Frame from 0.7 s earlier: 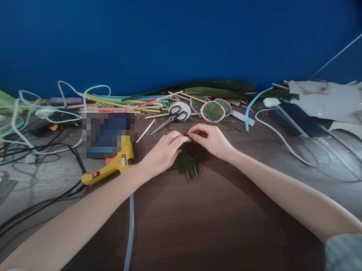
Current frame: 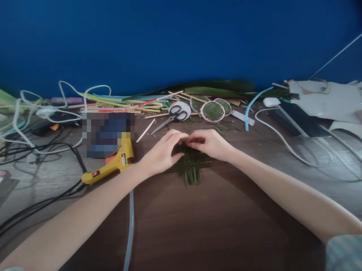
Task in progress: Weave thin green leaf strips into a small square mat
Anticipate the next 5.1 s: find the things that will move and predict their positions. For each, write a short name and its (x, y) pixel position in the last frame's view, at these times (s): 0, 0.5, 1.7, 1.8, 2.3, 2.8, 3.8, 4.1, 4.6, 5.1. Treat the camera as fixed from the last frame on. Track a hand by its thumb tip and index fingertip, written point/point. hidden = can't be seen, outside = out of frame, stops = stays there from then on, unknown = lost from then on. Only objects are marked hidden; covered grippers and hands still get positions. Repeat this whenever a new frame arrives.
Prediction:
left hand: (181, 154)/(188, 140) (182, 154)/(183, 137) (181, 156)/(180, 144) (178, 150)/(178, 145) (176, 149)/(177, 149) (177, 150)/(177, 148) (177, 152)/(178, 149) (177, 152)/(176, 148) (179, 154)/(177, 148) (176, 145)/(177, 144)
right hand: (189, 145)/(187, 146) (192, 147)/(189, 149) (191, 149)/(190, 150) (192, 149)/(190, 150) (185, 153)/(189, 148) (185, 155)/(184, 148) (186, 154)/(189, 154) stops

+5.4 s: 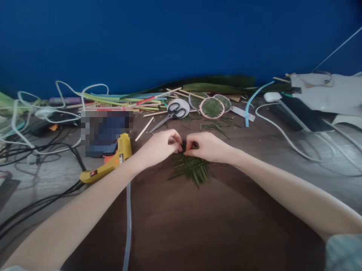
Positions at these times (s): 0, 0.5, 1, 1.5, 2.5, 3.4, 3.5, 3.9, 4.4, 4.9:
left hand: (177, 146)/(181, 146) (180, 146)/(181, 148) (181, 149)/(181, 153) (180, 151)/(180, 154) (180, 151)/(181, 155) (180, 150)/(181, 153) (181, 150)/(180, 154) (180, 150)/(184, 151) (179, 152)/(184, 152) (176, 153)/(181, 149)
right hand: (187, 153)/(189, 153) (189, 139)/(189, 138) (187, 144)/(185, 142) (187, 154)/(185, 143) (187, 150)/(186, 143) (195, 149)/(188, 150) (195, 150)/(188, 151) (197, 145)/(191, 140) (190, 144)/(192, 143) (192, 147)/(192, 147)

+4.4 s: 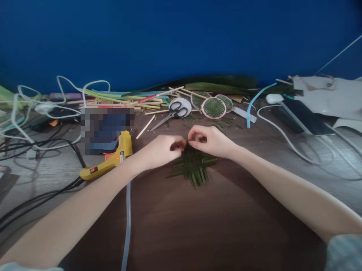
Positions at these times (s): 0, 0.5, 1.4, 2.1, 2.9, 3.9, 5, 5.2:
right hand: (191, 144)/(193, 142) (193, 146)/(192, 146) (192, 149)/(193, 147) (192, 144)/(193, 140) (193, 132)/(190, 133) (193, 147)/(191, 142) (193, 145)/(190, 142) (193, 148)/(190, 144)

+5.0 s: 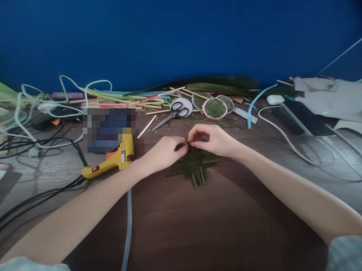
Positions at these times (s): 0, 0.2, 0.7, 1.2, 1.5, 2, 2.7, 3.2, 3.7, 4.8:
left hand: (186, 147)/(185, 153) (186, 147)/(186, 152) (183, 149)/(187, 152) (183, 150)/(190, 150) (186, 155)/(189, 143) (185, 153)/(188, 148) (191, 148)/(191, 150) (189, 148)/(192, 151) (190, 148)/(191, 152) (187, 154)/(193, 142)
right hand: (194, 144)/(191, 142) (194, 148)/(191, 144) (194, 149)/(195, 146) (194, 143)/(199, 143) (197, 147)/(202, 144) (202, 149)/(208, 146) (187, 142)/(193, 146) (200, 141)/(193, 138) (197, 143)/(197, 140) (202, 148)/(208, 145)

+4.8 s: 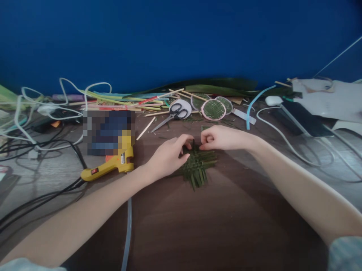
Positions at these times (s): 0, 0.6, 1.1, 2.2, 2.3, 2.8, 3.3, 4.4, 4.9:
left hand: (186, 155)/(192, 143) (186, 155)/(193, 148) (194, 153)/(190, 150) (195, 153)/(192, 152) (193, 152)/(192, 152) stops
right hand: (201, 149)/(207, 147) (201, 150)/(208, 147) (193, 147)/(197, 149) (196, 148)/(198, 151) (197, 146)/(200, 152) (202, 151)/(199, 145) (203, 150)/(200, 146) (204, 150)/(202, 149) (203, 152)/(200, 149)

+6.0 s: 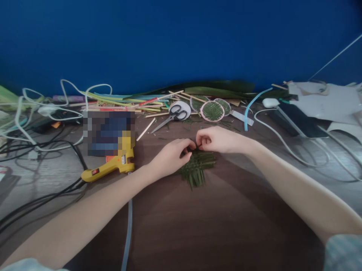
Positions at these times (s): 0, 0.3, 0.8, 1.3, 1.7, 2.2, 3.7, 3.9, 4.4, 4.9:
left hand: (189, 154)/(195, 151) (193, 161)/(194, 150) (192, 157)/(187, 146) (191, 160)/(185, 148) (191, 159)/(185, 150) (192, 160)/(189, 151) (192, 159)/(192, 148) stops

